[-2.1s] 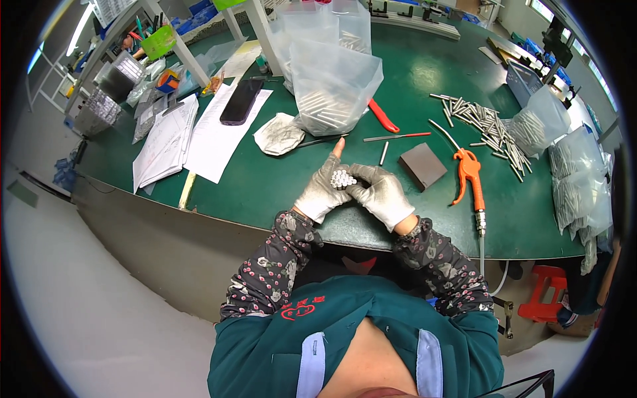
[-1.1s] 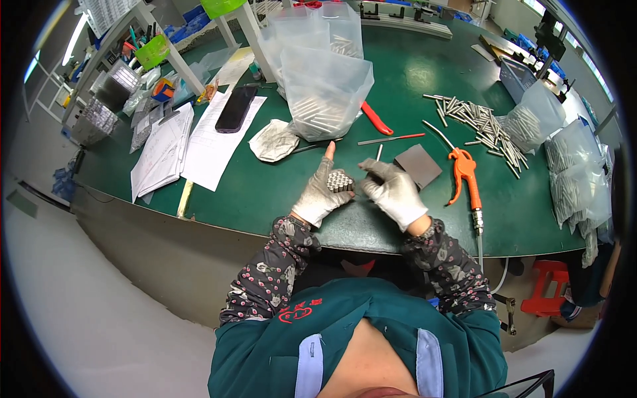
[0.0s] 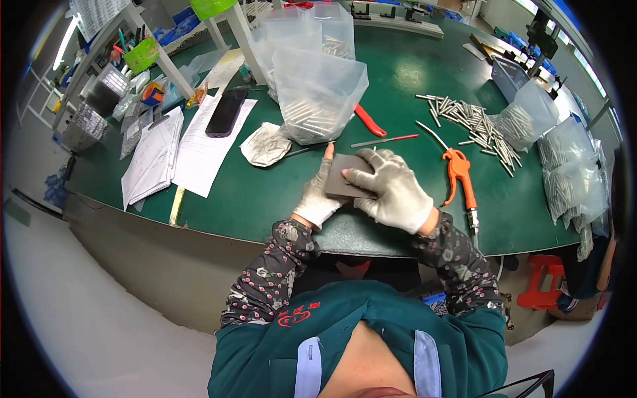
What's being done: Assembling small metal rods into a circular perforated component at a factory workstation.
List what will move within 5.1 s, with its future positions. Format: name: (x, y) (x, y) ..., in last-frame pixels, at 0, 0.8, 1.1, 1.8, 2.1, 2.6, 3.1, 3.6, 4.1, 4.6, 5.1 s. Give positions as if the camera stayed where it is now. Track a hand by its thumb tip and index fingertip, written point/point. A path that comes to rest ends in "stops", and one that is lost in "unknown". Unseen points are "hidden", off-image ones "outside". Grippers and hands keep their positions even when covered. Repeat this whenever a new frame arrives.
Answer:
bundle of small metal rods: hidden (343, 184) (344, 182) (338, 184) (340, 185) (345, 183) (343, 183) (333, 188) stops
gray-brown sanding block: (348, 176) (360, 159) (391, 133) (350, 162) (351, 162) (385, 179) (406, 189) (414, 190) stops
left hand: (351, 193)/(327, 142) (351, 196)/(324, 143) (352, 197)/(324, 143) (359, 188)/(314, 144) (355, 187)/(311, 144) (351, 194)/(319, 144) (350, 200)/(323, 144) (343, 205)/(323, 149) (345, 206)/(324, 150) (344, 197)/(318, 146) (348, 199)/(324, 149)
right hand: (375, 174)/(371, 153) (369, 178)/(365, 161) (384, 162)/(380, 141) (349, 187)/(353, 158) (352, 191)/(355, 159) (383, 202)/(387, 174) (392, 204)/(404, 177) (343, 193)/(340, 180) (340, 197)/(338, 183) (335, 188)/(335, 182) (344, 184)/(341, 177)

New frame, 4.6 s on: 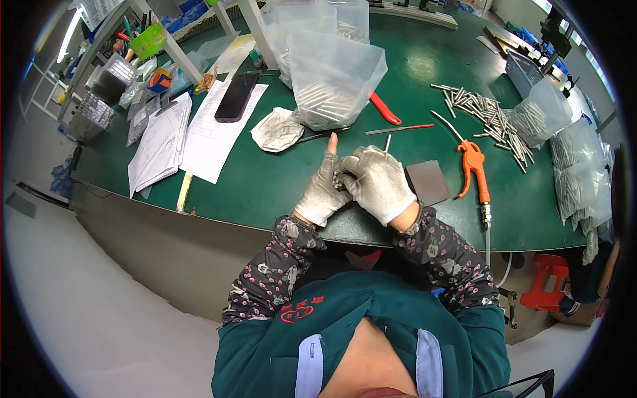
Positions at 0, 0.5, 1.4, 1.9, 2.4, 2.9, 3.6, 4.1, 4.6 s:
gray-brown sanding block: (428, 183) (428, 183) (374, 162) (357, 172) (361, 163) (413, 158) (418, 164) stops
left hand: (355, 188)/(329, 134) (358, 189)/(335, 137) (360, 192)/(352, 167) (362, 193)/(352, 163) (357, 191)/(350, 166) (356, 194)/(351, 175) (351, 200)/(327, 141) (354, 199)/(327, 139) (348, 193)/(323, 137)
right hand: (347, 178)/(346, 171) (355, 174)/(353, 167) (378, 185)/(365, 161) (369, 187)/(354, 165) (368, 185)/(354, 163) (404, 171)/(408, 143) (341, 186)/(342, 169) (345, 187)/(346, 169) (346, 186)/(348, 167)

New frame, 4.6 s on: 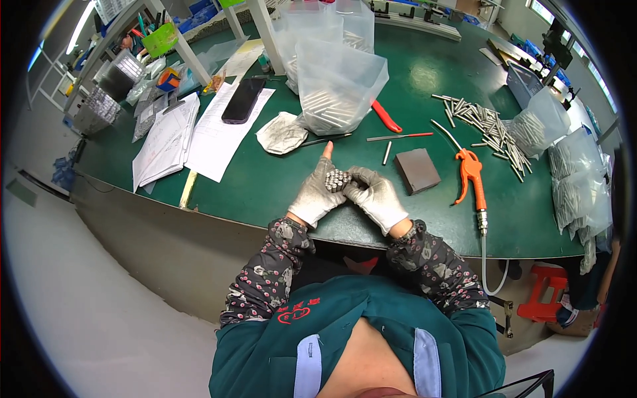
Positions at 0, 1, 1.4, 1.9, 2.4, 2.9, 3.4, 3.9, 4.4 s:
red utility knife: (384, 115) (384, 115) (384, 115) (384, 115) (384, 115) (380, 111) (419, 110) (392, 190) (390, 190)
left hand: (348, 197)/(326, 142) (349, 195)/(336, 147) (347, 197)/(345, 158) (348, 194)/(346, 165) (348, 194)/(344, 176) (346, 196)/(342, 180) unknown
right hand: (346, 190)/(349, 173) (344, 183)/(351, 179) (352, 181)/(351, 180) (352, 183)/(353, 180) (392, 157)/(391, 152) (378, 122)/(388, 108) (424, 135)/(420, 131) (400, 197)/(399, 188) (397, 199)/(398, 186)

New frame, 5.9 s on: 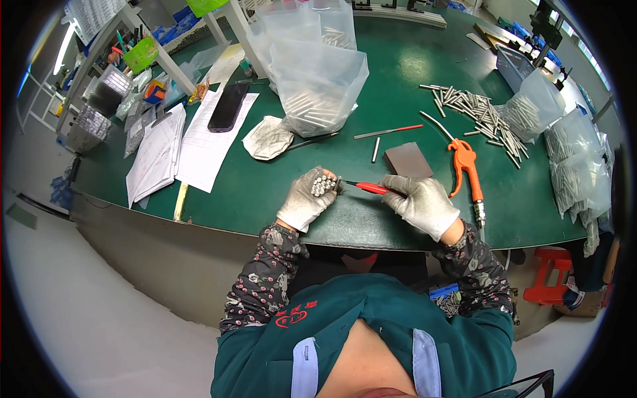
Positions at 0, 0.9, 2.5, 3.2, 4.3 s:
red utility knife: (378, 189) (382, 182) (379, 192) (369, 200) (367, 203)
right hand: (387, 197)/(386, 185) (390, 192)/(390, 180) (388, 199)/(385, 187) (379, 207)/(376, 194) (376, 208)/(374, 194)

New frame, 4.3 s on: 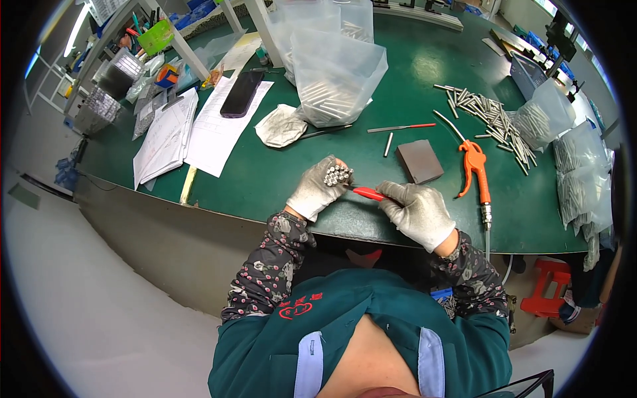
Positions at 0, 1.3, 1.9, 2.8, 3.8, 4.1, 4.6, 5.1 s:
bundle of small metal rods: (337, 176) (338, 174) (338, 175) (338, 175) (352, 178) (351, 178) (347, 181) (343, 186)
gray-brown sanding block: (420, 162) (420, 162) (420, 162) (420, 162) (379, 142) (421, 153) (427, 168) (427, 168)
red utility knife: (377, 196) (377, 198) (375, 192) (436, 143) stops
left hand: (345, 188)/(345, 173) (346, 187)/(341, 155) (345, 189)/(341, 152) (348, 189)/(344, 158) (359, 195)/(354, 161) (358, 198)/(357, 160) (360, 201)/(356, 158) (348, 200)/(346, 161)
right hand: (386, 203)/(384, 189) (385, 206)/(383, 193) (382, 200)/(382, 187) (440, 155)/(444, 137) (390, 167)/(384, 147) (423, 173)/(421, 150) (360, 194)/(364, 168) (342, 195)/(342, 173)

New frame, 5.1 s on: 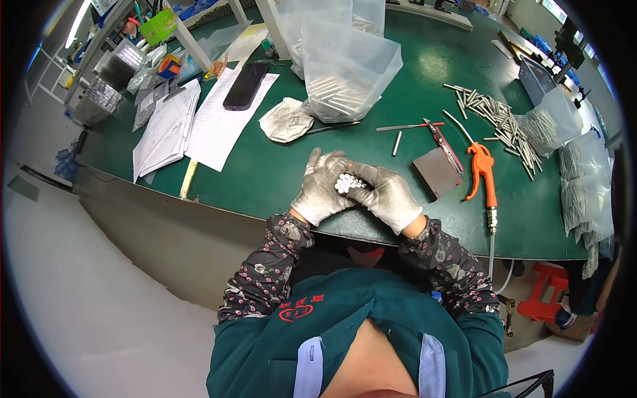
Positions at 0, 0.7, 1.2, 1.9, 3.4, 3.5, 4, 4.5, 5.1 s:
gray-brown sanding block: (437, 172) (437, 172) (408, 168) (358, 172) (423, 168) (423, 168) (423, 168) (415, 172) (359, 190)
left hand: (354, 199)/(353, 159) (358, 206)/(357, 178) (357, 205)/(358, 180) (356, 203)/(356, 179) (358, 200)/(360, 180) (357, 197)/(358, 181) stops
right hand: (349, 193)/(349, 171) (392, 187)/(399, 155) (403, 193)/(412, 157) (377, 188)/(371, 161) (358, 181)/(356, 174) (356, 184)/(356, 179) (354, 189)/(357, 179) (410, 197)/(421, 149) (383, 197)/(370, 162)

